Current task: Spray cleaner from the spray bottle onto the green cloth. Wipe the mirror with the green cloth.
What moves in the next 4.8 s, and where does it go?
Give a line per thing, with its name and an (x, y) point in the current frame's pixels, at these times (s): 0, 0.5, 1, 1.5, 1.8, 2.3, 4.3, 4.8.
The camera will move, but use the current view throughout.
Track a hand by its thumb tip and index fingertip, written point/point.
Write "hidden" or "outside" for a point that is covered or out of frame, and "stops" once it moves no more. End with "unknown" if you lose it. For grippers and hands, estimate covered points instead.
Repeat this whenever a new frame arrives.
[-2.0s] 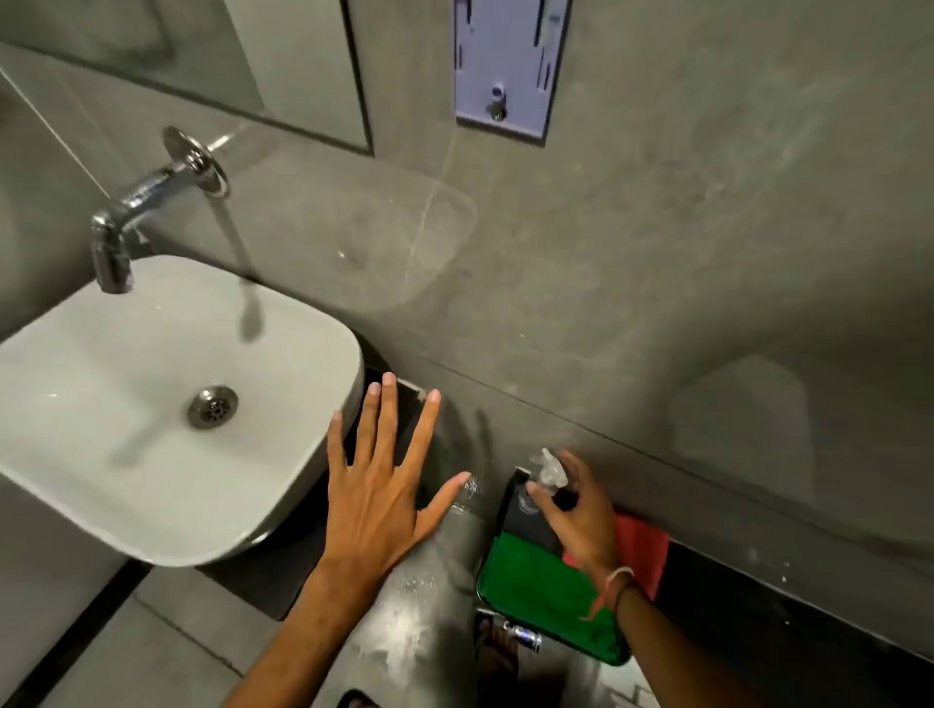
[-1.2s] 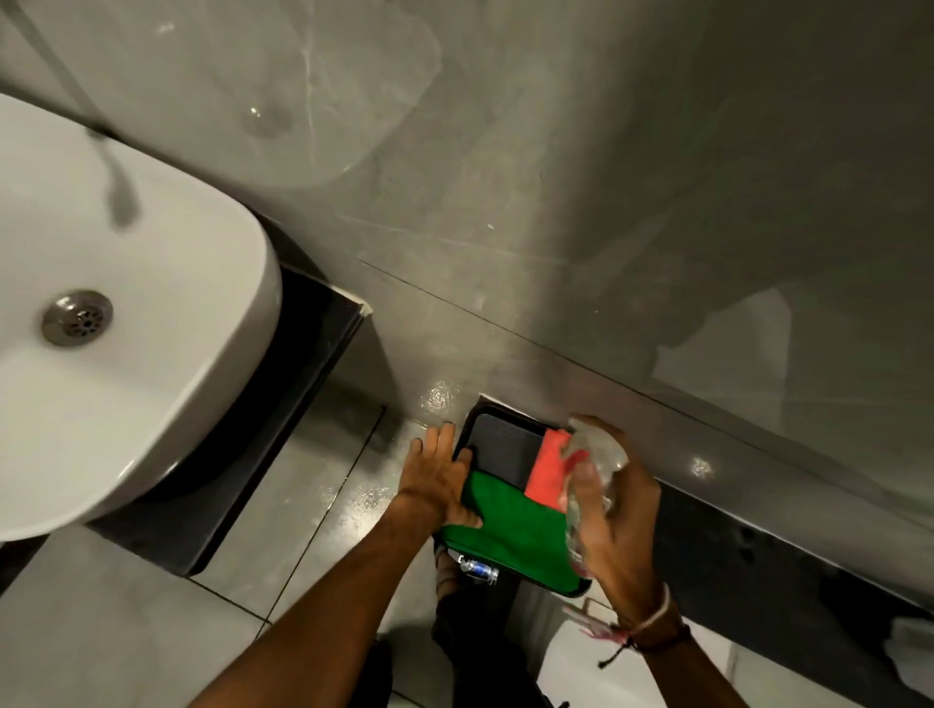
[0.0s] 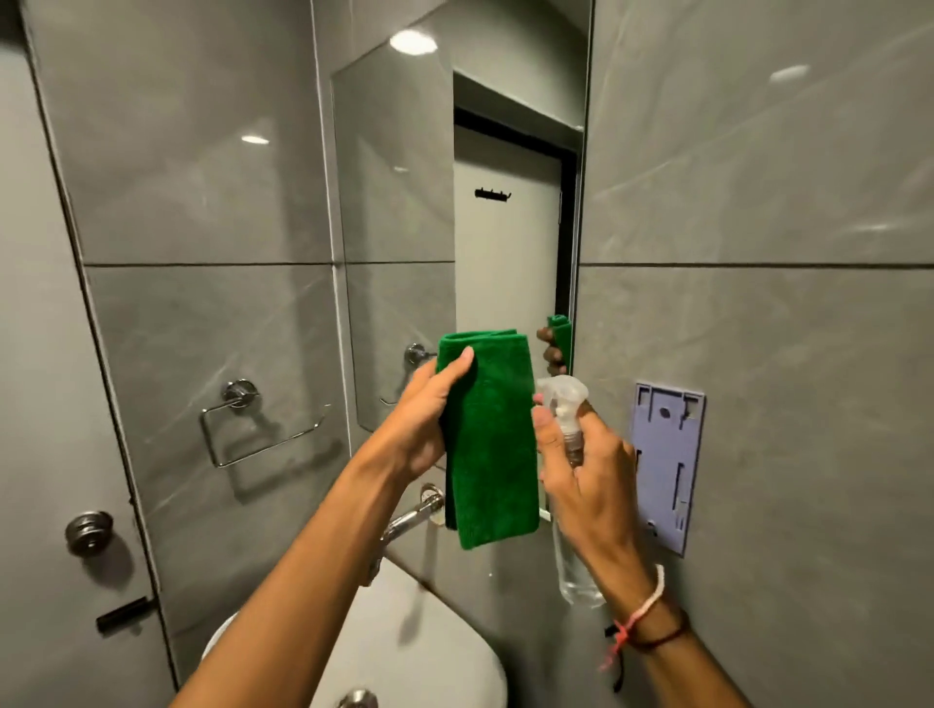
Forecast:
green cloth: (490, 438) (498, 450) (553, 582) (551, 677) (550, 678) (505, 541) (450, 245) (450, 176)
clear spray bottle: (571, 489) (599, 610) outside outside outside hidden hidden hidden
left hand: (477, 352)/(495, 356) (486, 367)/(509, 372) (537, 484)/(555, 486) (524, 575)/(545, 576) (526, 576)/(547, 579) (471, 422)/(507, 419) (449, 229)/(419, 200) (433, 190)/(419, 153)
right hand: (542, 405)/(536, 407) (557, 543)/(554, 525) outside outside outside (518, 428)/(504, 439) (587, 140)/(610, 46) (586, 193)/(609, 71)

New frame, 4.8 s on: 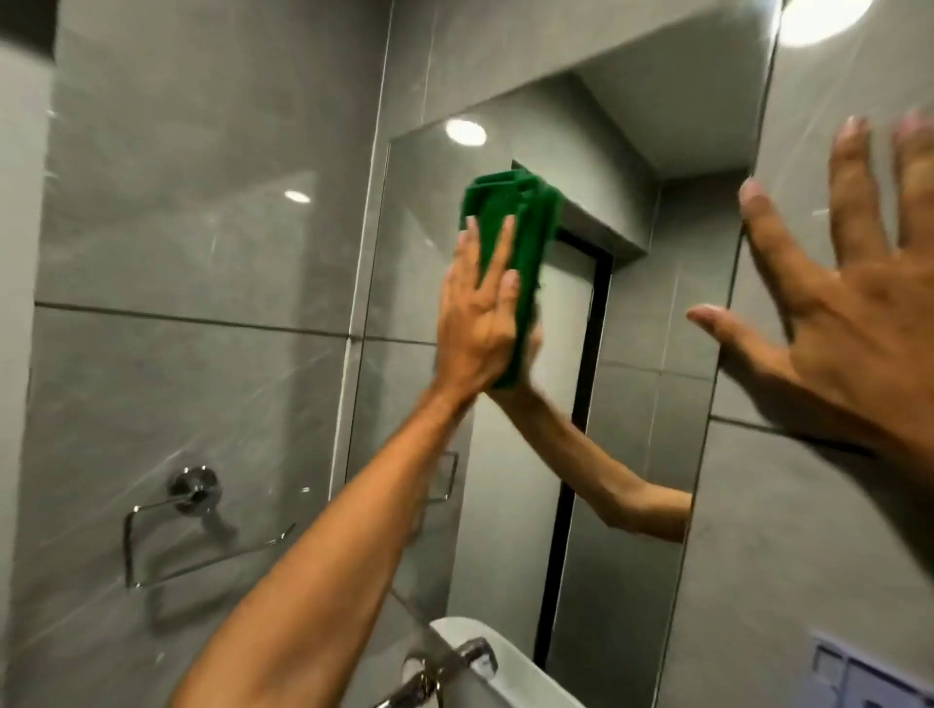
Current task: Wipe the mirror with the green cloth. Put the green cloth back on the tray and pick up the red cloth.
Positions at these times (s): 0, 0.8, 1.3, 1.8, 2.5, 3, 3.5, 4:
green cloth: (511, 263) (582, 498) (803, 273) outside hidden hidden hidden hidden
left hand: (494, 277)/(482, 232) (605, 469)/(548, 426) (889, 247)/(843, 145) outside unknown
right hand: (711, 316)/(772, 170) (758, 280)/(777, 186) (896, 190)/outside unknown

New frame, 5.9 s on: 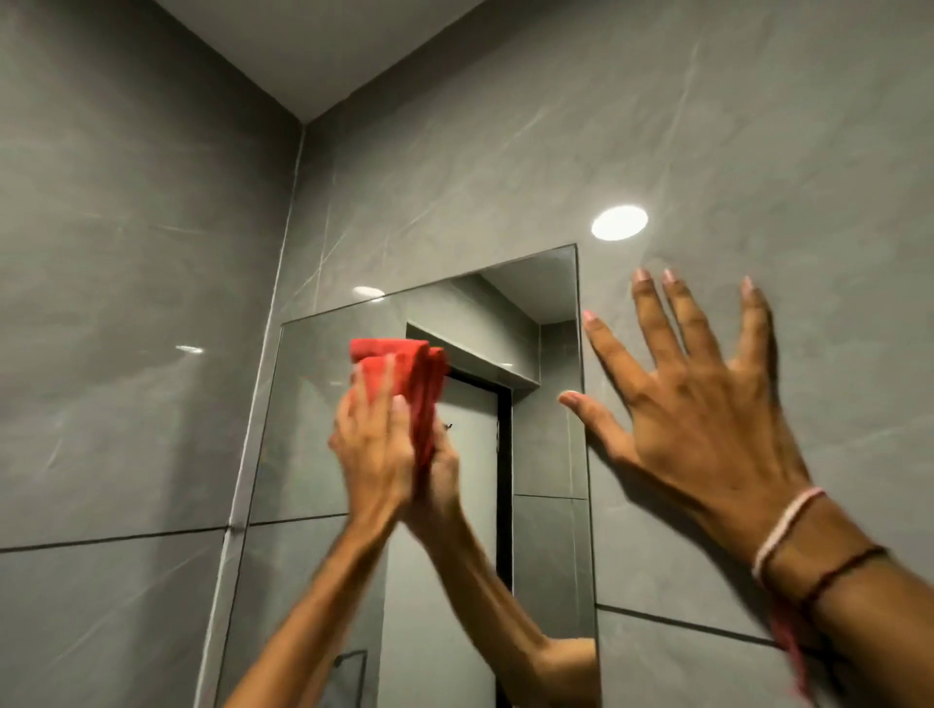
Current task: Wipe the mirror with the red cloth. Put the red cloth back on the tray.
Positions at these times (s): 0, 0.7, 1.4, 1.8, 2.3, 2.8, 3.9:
red cloth: (394, 391) (274, 539) (559, 465) (284, 624) outside (623, 425) hidden
left hand: (391, 396)/(373, 355) (276, 557)/(254, 531) (577, 530)/(566, 455) (285, 652)/(258, 615) outside (656, 506)/(580, 372) unknown
right hand: (599, 383)/(620, 304) (600, 463)/(613, 365) (636, 472)/(626, 373) (602, 480)/(618, 383) (606, 477)/(621, 381) (651, 354)/(689, 294) unknown

